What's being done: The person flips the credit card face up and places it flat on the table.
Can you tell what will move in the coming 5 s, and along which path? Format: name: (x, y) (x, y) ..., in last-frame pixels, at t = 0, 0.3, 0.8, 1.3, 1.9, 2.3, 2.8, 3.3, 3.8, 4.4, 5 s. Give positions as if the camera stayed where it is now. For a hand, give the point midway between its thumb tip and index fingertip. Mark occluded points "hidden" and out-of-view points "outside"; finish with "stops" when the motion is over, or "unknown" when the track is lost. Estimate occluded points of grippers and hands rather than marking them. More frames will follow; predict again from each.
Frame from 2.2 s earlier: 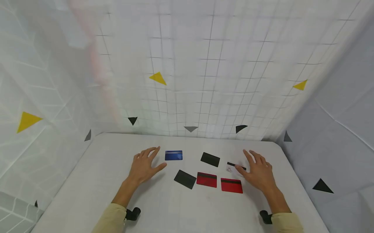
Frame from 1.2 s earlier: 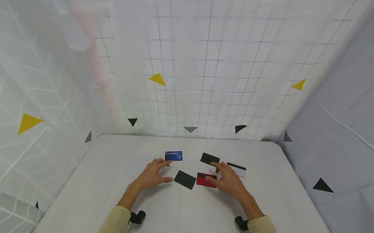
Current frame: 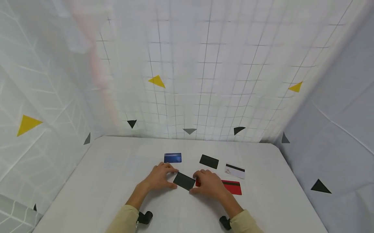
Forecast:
black credit card: (184, 181) (184, 182) (184, 183) (184, 184) (184, 182) (184, 180) (186, 178) (187, 177) (188, 175) stops
right hand: (196, 185) (196, 186) (196, 186) (195, 187) (195, 186) (195, 184) (197, 181) (198, 179) (199, 178) (201, 176) (199, 175)

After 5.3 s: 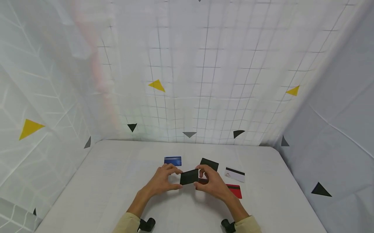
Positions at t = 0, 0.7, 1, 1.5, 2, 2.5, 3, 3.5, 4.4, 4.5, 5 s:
right hand: (198, 177) (197, 177) (196, 177) (195, 177) (194, 178) (194, 178) (194, 177) (194, 178) (192, 180) (192, 181) (191, 183)

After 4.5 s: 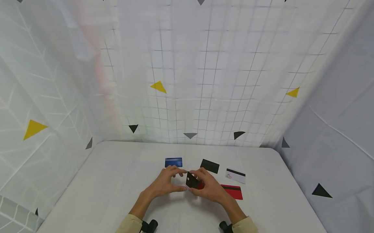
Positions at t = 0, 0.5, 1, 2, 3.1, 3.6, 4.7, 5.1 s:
black credit card: (193, 181) (192, 182) (192, 183) (189, 184) (187, 183) (186, 183) stops
left hand: (191, 181) (191, 182) (190, 183) (186, 184) (182, 183) (181, 184) stops

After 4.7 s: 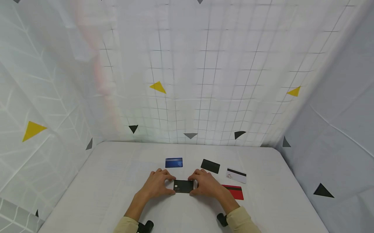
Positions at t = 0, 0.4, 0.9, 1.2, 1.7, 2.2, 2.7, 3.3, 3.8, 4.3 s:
left hand: (179, 187) (179, 186) (185, 184) (191, 184) (199, 187) (203, 186) (204, 186) stops
right hand: (192, 188) (192, 188) (195, 186) (203, 185) (213, 187) (217, 188) stops

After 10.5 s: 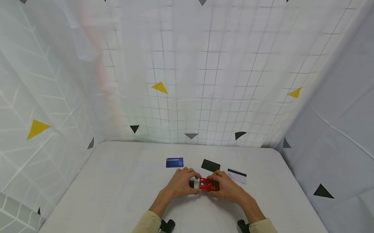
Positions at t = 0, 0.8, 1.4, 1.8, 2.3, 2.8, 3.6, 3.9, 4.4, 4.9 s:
left hand: (205, 185) (205, 187) (204, 187) (204, 187) (207, 187) (219, 187) (230, 192) stops
right hand: (211, 187) (213, 189) (213, 189) (213, 188) (214, 187) (228, 187) (242, 195) stops

